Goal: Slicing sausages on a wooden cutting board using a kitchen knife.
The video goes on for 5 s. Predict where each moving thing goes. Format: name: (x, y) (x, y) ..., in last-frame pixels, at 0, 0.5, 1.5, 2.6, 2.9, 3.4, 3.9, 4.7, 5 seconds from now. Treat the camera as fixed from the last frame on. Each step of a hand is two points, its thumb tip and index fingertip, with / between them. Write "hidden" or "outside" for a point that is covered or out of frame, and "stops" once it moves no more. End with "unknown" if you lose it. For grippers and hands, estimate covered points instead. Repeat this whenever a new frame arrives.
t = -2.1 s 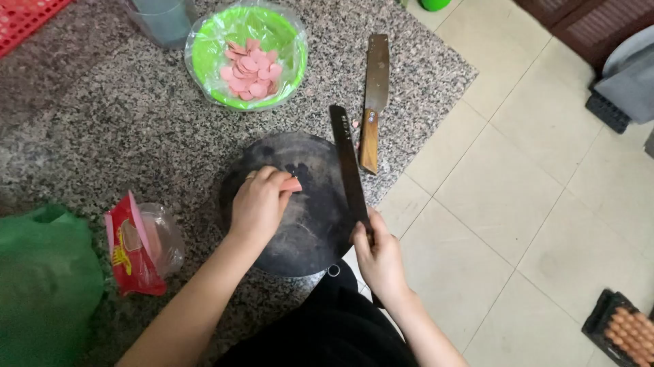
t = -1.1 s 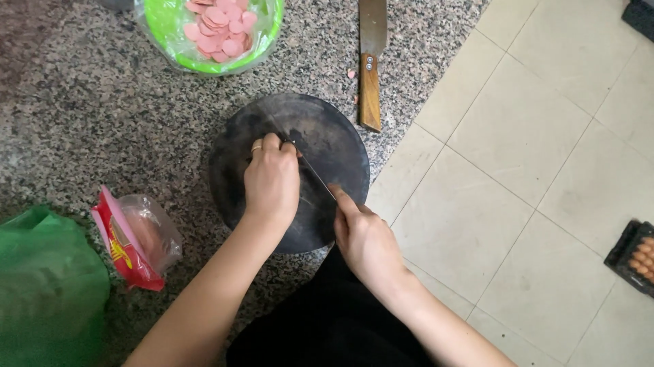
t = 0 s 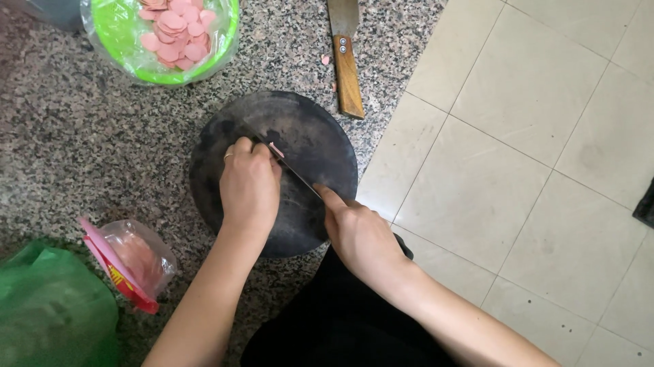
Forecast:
long dark square-tipped knife: (305, 182) (291, 165) (309, 189) (287, 164) (305, 186) (288, 168) (298, 178) (306, 189) (292, 175)
right hand: (332, 214)/(319, 190) (317, 196)/(306, 172) (338, 220)/(324, 195) (311, 194)/(299, 170) (337, 222)/(324, 198) (314, 196)/(301, 174) (326, 213)/(316, 188) (339, 224)/(326, 202) (317, 200)/(304, 178)

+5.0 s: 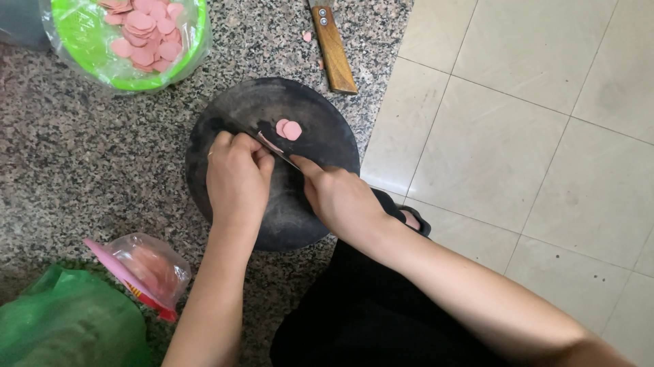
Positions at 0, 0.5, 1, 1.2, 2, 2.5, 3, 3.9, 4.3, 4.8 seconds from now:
long dark square-tipped knife: (283, 158) (286, 154) (302, 173) (294, 167) (290, 164) (291, 166) (263, 150) (281, 163) (268, 153) (295, 177)
right hand: (312, 180)/(297, 159) (319, 182)/(304, 161) (338, 202)/(325, 183) (328, 194)/(313, 175) (324, 193)/(309, 173) (324, 195)/(309, 175) (288, 171)/(278, 156) (309, 187)/(296, 167) (293, 174)/(282, 157) (334, 206)/(318, 182)

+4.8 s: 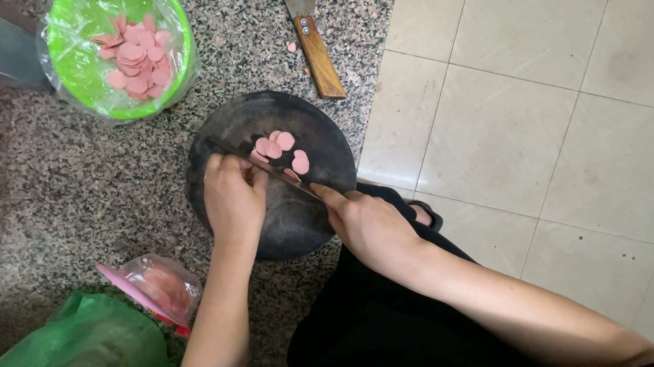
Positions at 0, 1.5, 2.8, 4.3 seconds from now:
long dark square-tipped knife: (293, 183) (295, 182) (288, 180) (272, 171)
right hand: (334, 208)/(317, 186) (335, 208)/(318, 188) (327, 204)/(310, 184) (305, 192)/(292, 176)

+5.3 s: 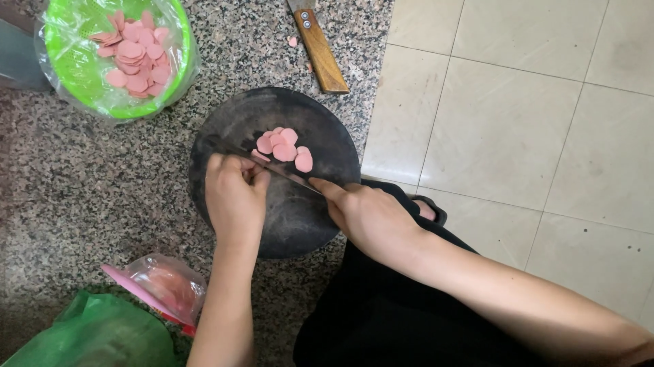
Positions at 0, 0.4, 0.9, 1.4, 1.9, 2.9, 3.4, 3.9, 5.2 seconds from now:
long dark square-tipped knife: (292, 177) (272, 165) (282, 173) (285, 176) (257, 162) (294, 181) (281, 173) (267, 167) (327, 102)
small bunch of pink sausage slices: (284, 147) (284, 147) (284, 147) (284, 147) (284, 147) (284, 147) (284, 147) (284, 147) (293, 137)
left hand: (263, 178)/(254, 177) (263, 178)/(255, 175) (260, 179)/(252, 175) (263, 179)/(253, 178) (262, 178)/(253, 175) (264, 176)/(251, 178) (265, 180)/(256, 179) (261, 179)/(255, 177) (306, 147)/(274, 107)
right hand: (334, 200)/(316, 180) (298, 181)/(290, 173) (320, 195)/(306, 185) (323, 198)/(306, 178) (287, 180)/(284, 172) (338, 206)/(319, 182) (320, 194)/(302, 176) (297, 185)/(291, 176) (340, 122)/(343, 131)

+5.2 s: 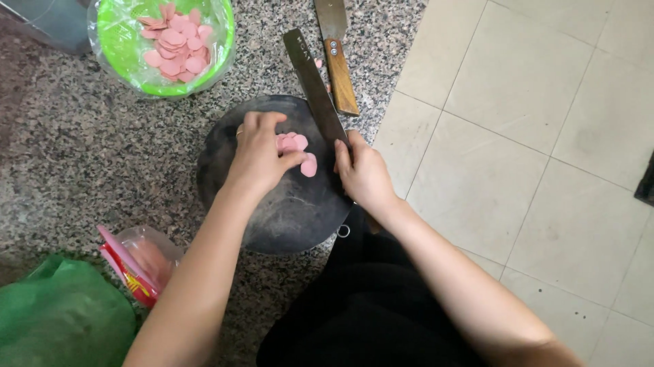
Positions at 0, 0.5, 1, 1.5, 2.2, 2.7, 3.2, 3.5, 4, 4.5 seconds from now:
long dark square-tipped knife: (330, 124) (329, 120) (330, 124) (327, 116) (320, 113) (321, 110) (323, 111) (324, 106) (325, 105) (320, 109)
small bunch of pink sausage slices: (294, 148) (306, 154) (278, 127) (171, 5) hidden hidden hidden hidden hidden hidden
left hand: (303, 161)/(282, 120) (316, 171)/(310, 154) (286, 136)/(285, 130) (180, 16)/outside (260, 167)/(239, 148) (255, 164)/(245, 146) (261, 164)/(254, 147) (261, 163)/(257, 145) (262, 162)/(259, 146) (263, 163)/(261, 151)
right hand: (338, 144)/(339, 153) (335, 138)/(339, 149) (333, 139)/(338, 153) (335, 136)/(339, 147) (326, 130)/(334, 140) (326, 127)/(334, 135) (325, 129)/(333, 142) (328, 127)/(334, 141) (324, 125)/(336, 133) (324, 126)/(337, 129)

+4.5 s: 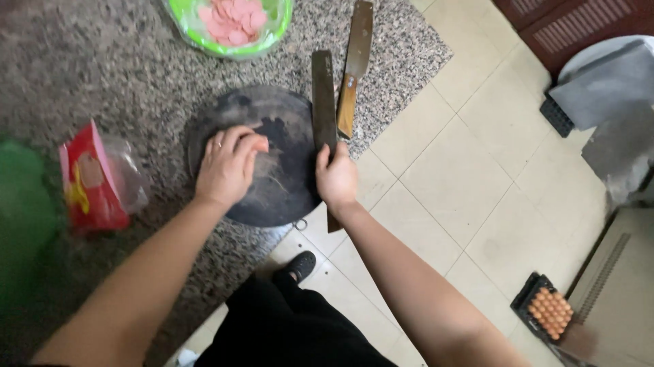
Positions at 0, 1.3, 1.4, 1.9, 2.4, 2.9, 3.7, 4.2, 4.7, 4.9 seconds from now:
long dark square-tipped knife: (325, 133) (336, 144) (335, 145) (321, 153) (301, 161) (303, 167) (307, 175) (300, 169) (292, 163) (283, 156)
pink sausage piece: (257, 144) (265, 148) (268, 148) (278, 149) (277, 146) (270, 139) (273, 142) stops
left hand: (256, 153)/(260, 141) (266, 161)/(263, 144) (268, 161)/(265, 144) (280, 160)/(276, 143) (279, 150)/(276, 147) (279, 148)/(272, 157) (274, 145)/(271, 157) (275, 150)/(272, 157) stops
right hand: (323, 147)/(329, 155) (337, 160)/(335, 176) (338, 162)/(336, 174) (326, 167)/(323, 181) (311, 184)/(304, 166) (324, 195)/(310, 174) (331, 203)/(318, 183) (323, 197)/(310, 175) (310, 186)/(298, 168) (302, 179)/(290, 161)

